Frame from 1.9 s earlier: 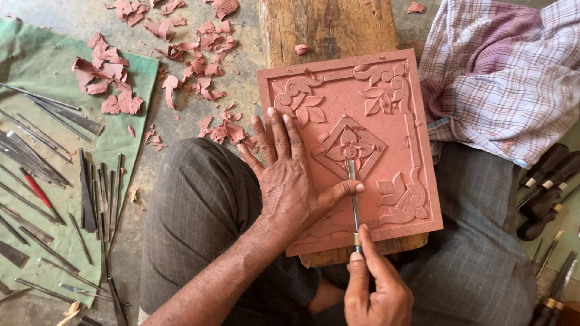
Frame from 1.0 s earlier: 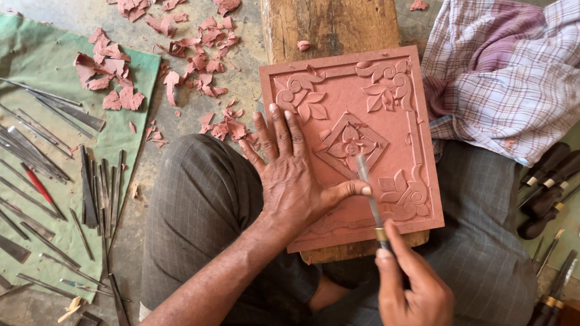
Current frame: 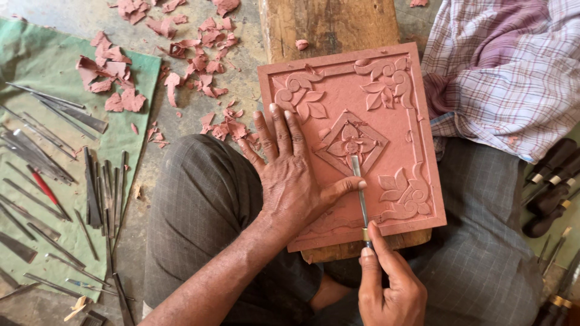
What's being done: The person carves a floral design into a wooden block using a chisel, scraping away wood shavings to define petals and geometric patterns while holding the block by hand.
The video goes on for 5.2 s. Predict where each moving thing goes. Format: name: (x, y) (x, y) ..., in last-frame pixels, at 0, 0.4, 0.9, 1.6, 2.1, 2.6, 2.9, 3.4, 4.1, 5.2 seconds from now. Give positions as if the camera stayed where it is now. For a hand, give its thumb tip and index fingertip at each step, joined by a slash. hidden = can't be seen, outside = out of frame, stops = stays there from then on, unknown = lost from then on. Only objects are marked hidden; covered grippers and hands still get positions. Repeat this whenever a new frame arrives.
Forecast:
chisel with dark handle and brass ferrule: (367, 230) (373, 240) (375, 239) (371, 236) (375, 234) (386, 222) (420, 208) (470, 177) (402, 222) (370, 225)
left hand: (362, 188)/(283, 111) (362, 197)/(285, 114) (365, 194)/(284, 113) (365, 189)/(285, 109) (364, 187)/(285, 110) (369, 182)/(282, 112) (361, 189)/(277, 113) (327, 228)/(267, 179) (361, 199)/(275, 135) (356, 181)/(274, 126)
right hand: (367, 252)/(372, 225) (374, 262)/(378, 236) (377, 262)/(381, 235) (371, 258)/(376, 229) (374, 256)/(378, 226) (390, 250)/(392, 220) (445, 228)/(444, 192) (466, 195)/(453, 194) (395, 242)/(410, 225) (370, 250)/(377, 219)

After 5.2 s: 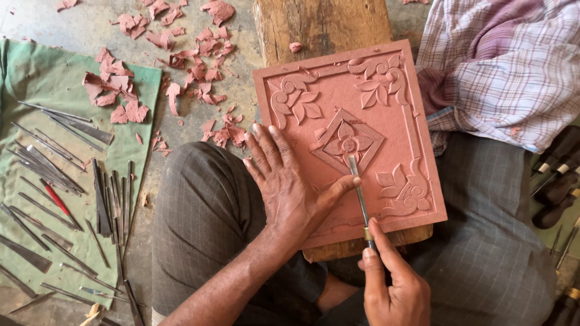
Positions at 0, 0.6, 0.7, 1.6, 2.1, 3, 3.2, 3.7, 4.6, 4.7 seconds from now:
chisel with dark handle and brass ferrule: (369, 229) (423, 4) (402, 4) (521, 30) (488, 165) (345, 241) (346, 242) (343, 245) stops
reddish block with floral carving: (349, 144) (353, 143) (350, 145) (342, 116) (322, 135) (325, 138) (327, 139) stops
low brown wooden stool: (339, 108) (339, 108) (342, 119) (373, 101) (354, 130) (359, 135) stops
left hand: (354, 184)/(270, 132) (316, 196)/(292, 169) (309, 196)/(287, 169) (268, 47)/(250, 70) (273, 45)/(260, 71) (342, 193)/(273, 104) (340, 195)/(274, 104) (339, 195)/(278, 101) (339, 191)/(278, 103) (339, 190)/(279, 103)
right hand: (369, 254)/(376, 223) (416, 21)/(416, 38) (397, 17)/(396, 32) (504, 47)/(502, 55) (478, 144)/(475, 145) (341, 263)/(350, 234) (342, 265)/(350, 237) (341, 269)/(349, 240) (338, 269)/(348, 242) (335, 267)/(345, 241)

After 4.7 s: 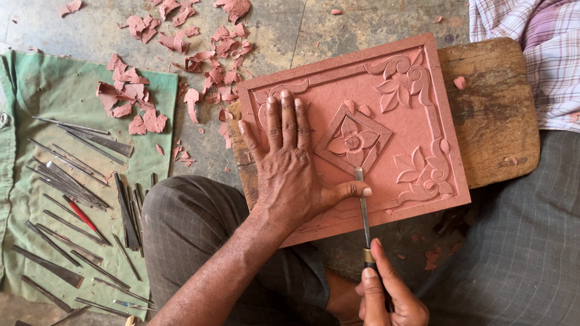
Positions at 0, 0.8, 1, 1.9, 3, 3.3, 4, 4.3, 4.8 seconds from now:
chisel with dark handle and brass ferrule: (369, 251) (368, 238) (370, 229) (379, 250) (357, 231) (375, 255) (381, 250) (372, 248) (360, 235)
left hand: (366, 195)/(295, 104) (364, 185)/(292, 104) (365, 185)/(291, 104) (366, 197)/(293, 104) (360, 174)/(294, 103) (365, 196)/(293, 105) (365, 190)/(295, 105) (363, 187)/(295, 105) (361, 173)/(297, 103)
right hand: (364, 276)/(374, 247) (365, 258)/(374, 228) (370, 252)/(378, 225) (381, 280)/(385, 247) (353, 258)/(363, 229) (374, 282)/(382, 249) (384, 275)/(385, 245) (373, 274)/(377, 243) (361, 265)/(368, 235)

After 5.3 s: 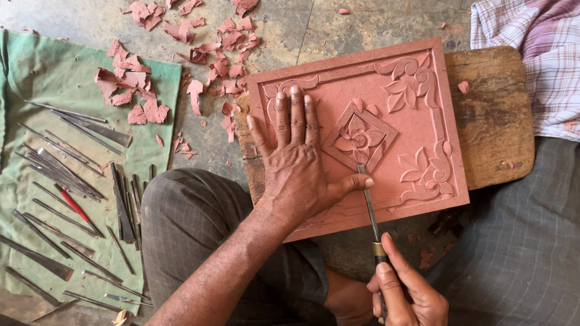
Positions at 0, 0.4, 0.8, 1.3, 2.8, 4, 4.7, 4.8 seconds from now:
chisel with dark handle and brass ferrule: (379, 245) (382, 242) (367, 239) (361, 227) (358, 226) (382, 246) (397, 226) (409, 210)
left hand: (369, 187)/(305, 99) (369, 184)/(304, 99) (365, 178)/(304, 99) (365, 164)/(306, 96) (360, 168)/(304, 99) (372, 189)/(305, 101) (375, 184)/(304, 98) (375, 184)/(303, 97)
right hand: (381, 274)/(383, 242) (385, 267)/(386, 239) (369, 263)/(372, 232) (362, 254)/(368, 225) (358, 251)/(365, 220) (379, 269)/(387, 240) (398, 242)/(408, 213) (409, 234)/(422, 207)

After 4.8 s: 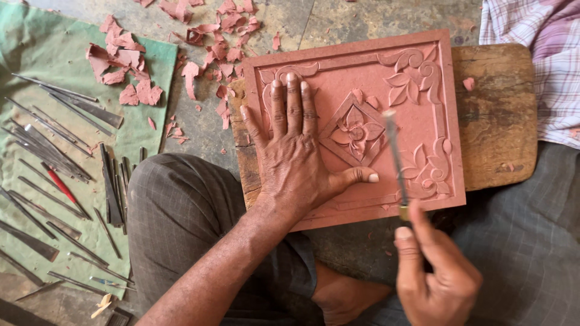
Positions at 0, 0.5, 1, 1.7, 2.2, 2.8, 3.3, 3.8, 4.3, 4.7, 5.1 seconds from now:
chisel with dark handle and brass ferrule: (405, 209) (379, 242) (375, 244) (392, 229) (390, 235) (368, 242) (378, 237) (394, 223) (401, 209) (464, 203) (379, 243)
left hand: (372, 182)/(302, 89) (375, 193)/(305, 94) (373, 194)/(304, 93) (374, 184)/(299, 90) (351, 145)/(300, 84) (375, 196)/(304, 96) (374, 190)/(309, 98) (378, 176)/(293, 92) (376, 165)/(295, 90) (364, 156)/(293, 93) (373, 190)/(297, 98)
right hand: (404, 233)/(419, 207) (374, 267)/(388, 241) (370, 266)/(383, 241) (394, 251)/(401, 222) (391, 259)/(403, 232) (366, 271)/(380, 238) (377, 265)/(386, 233) (398, 247)/(401, 214) (410, 232)/(406, 197) (464, 243)/(471, 209) (382, 271)/(387, 243)

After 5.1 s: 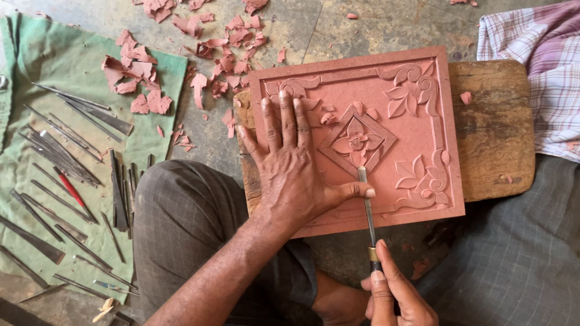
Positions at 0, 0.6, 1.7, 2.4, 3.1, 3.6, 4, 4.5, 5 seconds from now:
chisel with dark handle and brass ferrule: (373, 249) (374, 245) (368, 239) (374, 247) (348, 231) (356, 239) (353, 236) (350, 227) (367, 248)
left hand: (367, 196)/(296, 106) (367, 190)/(299, 106) (365, 187)/(295, 105) (365, 193)/(295, 107) (355, 176)/(294, 103) (357, 185)/(294, 103) (356, 180)/(293, 102) (353, 170)/(291, 102) (363, 195)/(293, 103)
right hand: (377, 277)/(381, 249) (375, 271)/(380, 243) (367, 264)/(374, 232) (378, 270)/(378, 242) (345, 251)/(355, 222) (356, 259)/(361, 225) (350, 253)/(357, 219) (347, 253)/(360, 215) (364, 267)/(369, 235)

